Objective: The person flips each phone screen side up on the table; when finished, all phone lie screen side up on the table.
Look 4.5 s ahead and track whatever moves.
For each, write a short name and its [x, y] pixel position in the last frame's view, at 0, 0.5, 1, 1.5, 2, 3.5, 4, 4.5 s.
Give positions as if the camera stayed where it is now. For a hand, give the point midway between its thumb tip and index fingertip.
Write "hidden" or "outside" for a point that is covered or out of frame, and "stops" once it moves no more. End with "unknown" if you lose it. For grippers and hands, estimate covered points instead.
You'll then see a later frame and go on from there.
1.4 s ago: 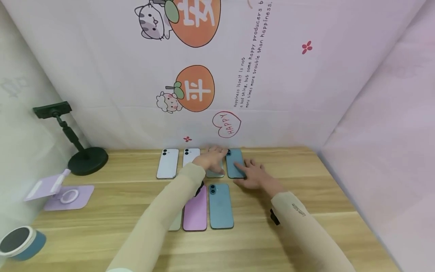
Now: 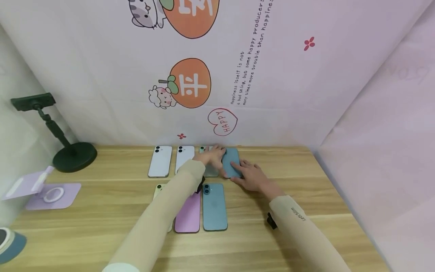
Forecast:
left hand: [231, 161] [230, 146] [230, 149] [228, 149] [232, 148] [234, 161] [234, 166] [234, 166]
right hand: [236, 170] [238, 168] [238, 168] [238, 165] [249, 160] [250, 172] [246, 175] [243, 176]

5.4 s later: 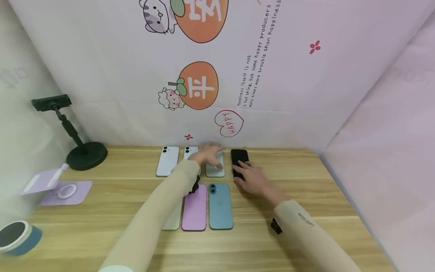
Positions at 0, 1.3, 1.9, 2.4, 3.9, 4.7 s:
left hand: [228, 158] [213, 159] [216, 150] [213, 146] [220, 145] [228, 148]
right hand: [237, 172] [218, 171] [217, 172] [218, 170] [228, 159] [229, 166]

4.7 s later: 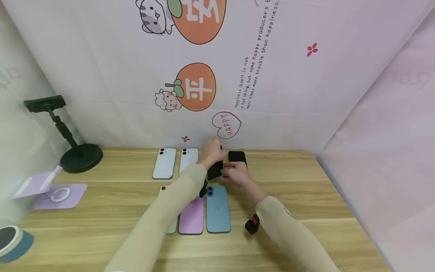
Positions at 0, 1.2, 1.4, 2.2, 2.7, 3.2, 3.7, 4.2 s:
white phone: [188, 160] [188, 160] [188, 160] [188, 160] [188, 160] [188, 160] [179, 161] [181, 159]
left hand: [226, 150] [217, 162] [216, 163] [217, 161] [198, 158] [190, 160] [191, 158] [194, 149]
right hand: [227, 168] [222, 173] [222, 175] [222, 172] [203, 172] [196, 174] stops

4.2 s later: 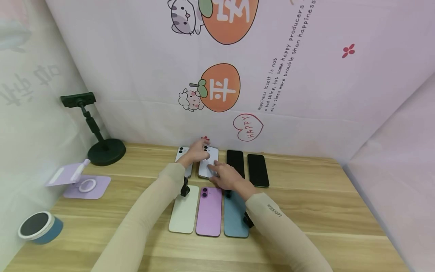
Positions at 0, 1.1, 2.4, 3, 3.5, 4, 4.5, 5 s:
left hand: [213, 150] [207, 146] [219, 149] [215, 158] [213, 161] [211, 161] [213, 160] [199, 156]
right hand: [212, 172] [219, 164] [223, 166] [224, 167] [219, 172] [217, 174] [218, 174] [202, 171]

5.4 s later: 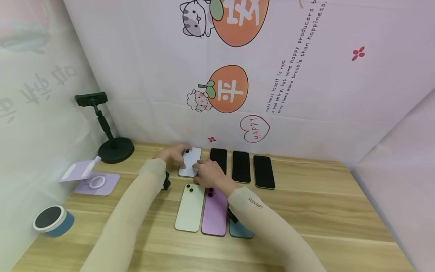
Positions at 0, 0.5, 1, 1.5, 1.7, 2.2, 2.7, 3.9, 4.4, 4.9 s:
left hand: [193, 157] [192, 159] [194, 151] [191, 146] [190, 146] [189, 146] [194, 145] [203, 147] [196, 159] [195, 158]
right hand: [197, 173] [194, 173] [193, 171] [193, 170] [194, 170] [197, 166] [201, 158] [208, 162] [204, 167] [201, 171]

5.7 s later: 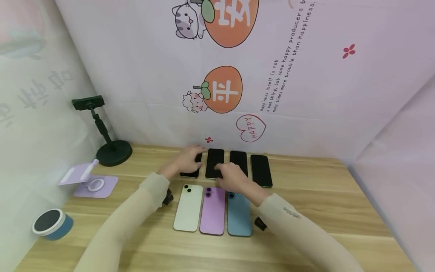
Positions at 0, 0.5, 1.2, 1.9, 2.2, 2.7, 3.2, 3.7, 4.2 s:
left hand: [209, 157] [248, 201] [239, 209] [239, 209] [242, 203] [241, 191] [241, 188] [241, 188] [241, 184]
right hand: [219, 174] [248, 210] [248, 224] [246, 225] unknown

